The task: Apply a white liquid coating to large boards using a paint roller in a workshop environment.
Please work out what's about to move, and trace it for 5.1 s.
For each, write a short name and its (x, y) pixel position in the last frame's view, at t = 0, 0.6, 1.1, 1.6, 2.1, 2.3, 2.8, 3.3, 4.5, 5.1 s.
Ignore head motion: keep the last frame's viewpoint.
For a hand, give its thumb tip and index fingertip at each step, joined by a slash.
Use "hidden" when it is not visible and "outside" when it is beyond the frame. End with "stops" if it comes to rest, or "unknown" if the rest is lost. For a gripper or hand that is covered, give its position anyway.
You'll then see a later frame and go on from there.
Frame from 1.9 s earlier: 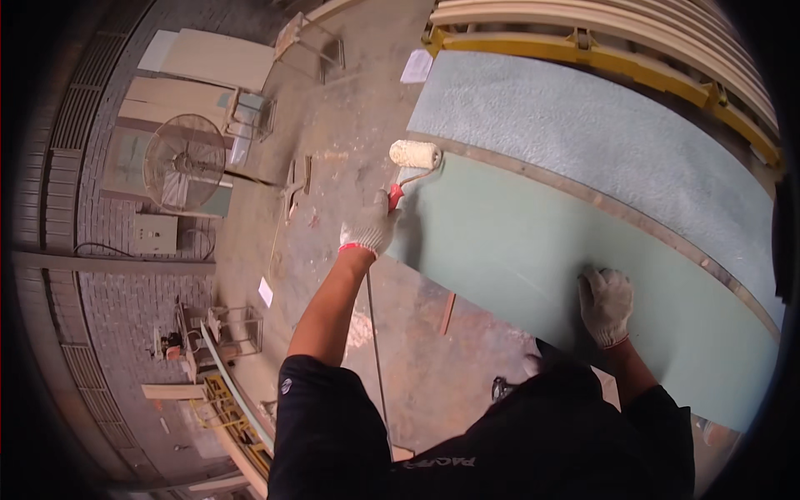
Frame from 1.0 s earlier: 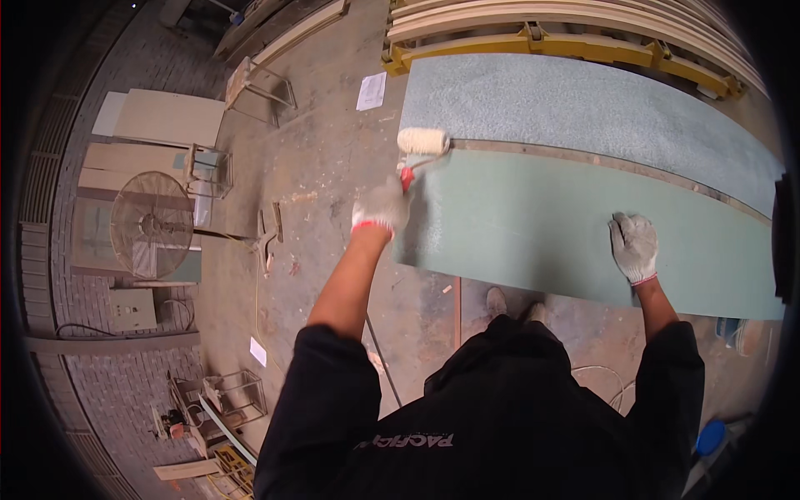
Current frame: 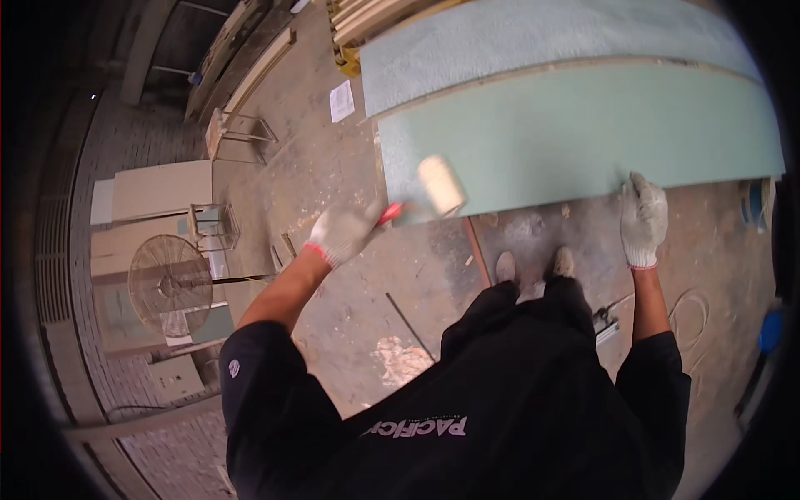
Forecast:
paint roller with red handle: (425, 196) (394, 216) (383, 231) (402, 168) (425, 116) (387, 146) (383, 133) (401, 117) (497, 62) (705, 257)
left hand: (382, 231)/(375, 206) (353, 244)/(355, 216) (348, 260)/(345, 236) (372, 204)/(366, 182) (393, 154)/(384, 136) (348, 177)/(343, 159) (349, 154)/(347, 135) (361, 143)/(360, 123) (485, 138)/(468, 110) (668, 289)/(671, 260)
right hand: (627, 189)/(631, 177) (642, 277)/(651, 270) (619, 229)/(625, 219) (591, 152)/(599, 146) (586, 133)/(594, 134) (591, 136)/(598, 139) (590, 132)/(597, 134) (591, 136)/(598, 137) (621, 179)/(628, 171) (593, 378)/(586, 383)

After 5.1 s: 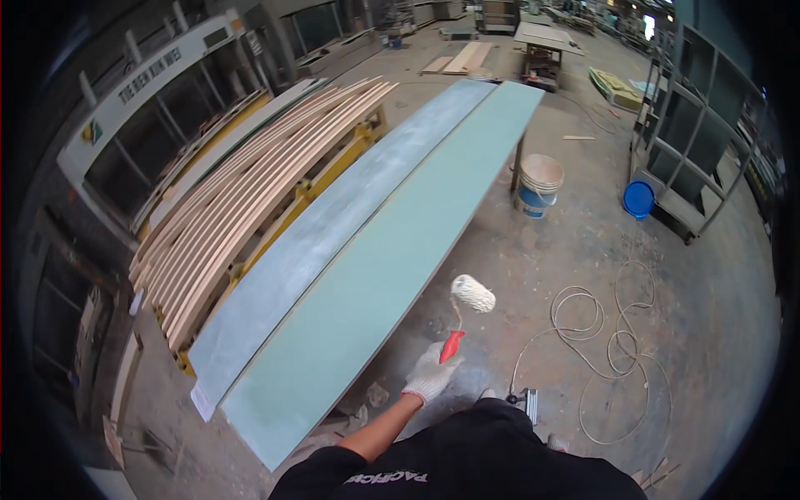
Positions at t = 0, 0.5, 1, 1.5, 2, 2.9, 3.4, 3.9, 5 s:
paint roller with red handle: (465, 310) (537, 224) (566, 155) (553, 112) (484, 75) (479, 79) (480, 80) (477, 82) (473, 78)
long green board: (406, 244) (406, 244) (406, 244) (406, 244) (406, 244) (473, 166) stops
left hand: (460, 357)/(447, 342) (525, 254)/(521, 261) (561, 171)/(558, 179) (556, 124)/(548, 127) (490, 90)/(485, 92) stops
right hand: (546, 429)/(548, 435) (588, 338)/(583, 347) (605, 288)/(604, 293) (587, 168)/(587, 177) (527, 108)/(532, 115) (526, 110)/(533, 114) (533, 108)/(536, 113) (531, 97)/(535, 99) (532, 97)/(534, 97)

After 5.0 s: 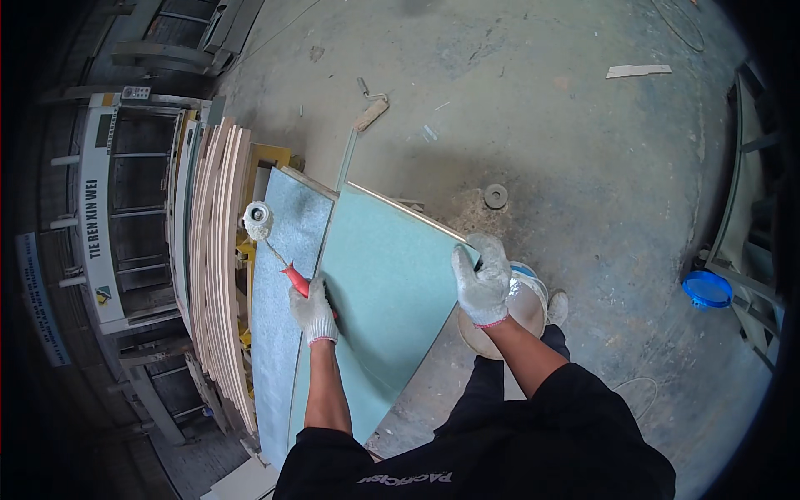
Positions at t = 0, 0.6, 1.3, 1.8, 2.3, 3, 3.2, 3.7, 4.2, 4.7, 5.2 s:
paint roller with red handle: (270, 242) (272, 239) (288, 227) (513, 358) (496, 315) (505, 302) (497, 312) (501, 297) (501, 312) (493, 316) (496, 324)
long green board: (375, 319) (377, 319) (326, 417) stops
left hand: (316, 279)/(312, 287) (317, 276)/(311, 287) (323, 275)/(314, 281) (459, 406)/(450, 378) (480, 333)/(472, 328) (495, 312)/(488, 307) (484, 316)/(480, 310) (492, 310)/(487, 303) (486, 321)/(482, 314) (480, 322)/(475, 315) (476, 358)/(469, 342)
right hand: (456, 251)/(468, 240) (459, 252)/(466, 243) (458, 246)/(474, 230) (590, 330)/(582, 330) (525, 418)/(528, 410) (520, 418)/(526, 425) (518, 416)/(523, 420) (527, 414)/(540, 403) (528, 416)/(539, 407) (526, 415)/(535, 406) (529, 414)/(533, 407)

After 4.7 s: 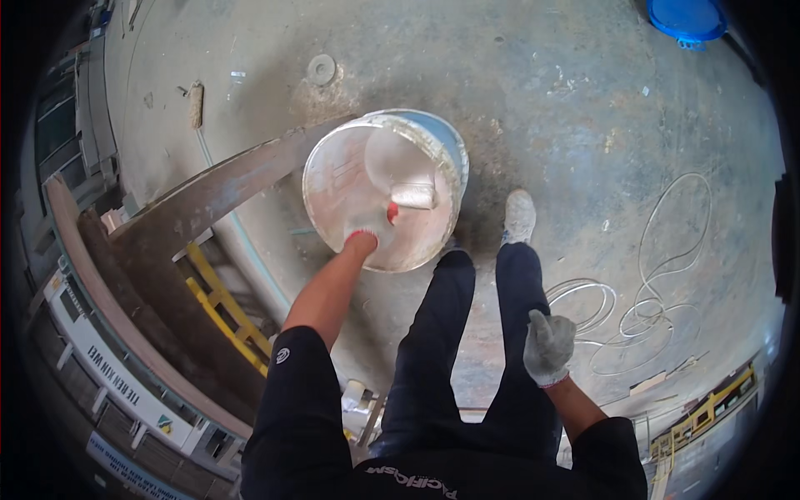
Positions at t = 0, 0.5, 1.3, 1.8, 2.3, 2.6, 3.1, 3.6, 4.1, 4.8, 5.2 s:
paint roller with red handle: (408, 200) (386, 211) (352, 263) (374, 276) (208, 485) (141, 467) (280, 463) (371, 482) (347, 478) (382, 480) (390, 485)
left hand: (391, 219)/(383, 215) (391, 279)/(368, 261) (418, 311)/(406, 294) (406, 295)/(424, 296) outside (193, 490)/(194, 470) (299, 477)/(307, 472) (377, 497)/(380, 494) (355, 489)/(353, 484) (391, 490)/(382, 486) (394, 495)/(386, 491)
right hand: (535, 324)/(535, 308) (536, 322)/(534, 309) (579, 338)/(578, 330) (631, 348)/(634, 338) (636, 342)/(641, 330) (629, 329)/(635, 314) (556, 363)/(563, 348) (472, 414)/(473, 405) (509, 403)/(516, 391) (496, 423)/(501, 416) (487, 434)/(489, 428)

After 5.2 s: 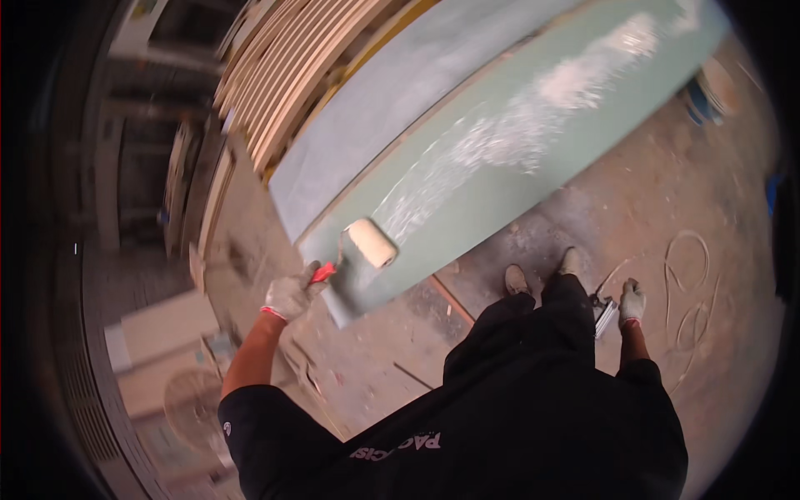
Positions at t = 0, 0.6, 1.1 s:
paint roller with red handle: (359, 251) (615, 58) (358, 270)
left hand: (325, 284)/(316, 260) (594, 72)/(573, 59) (326, 301)/(321, 275)
right hand: (627, 281)/(623, 281) (614, 357)/(611, 354) (547, 338)/(542, 337)

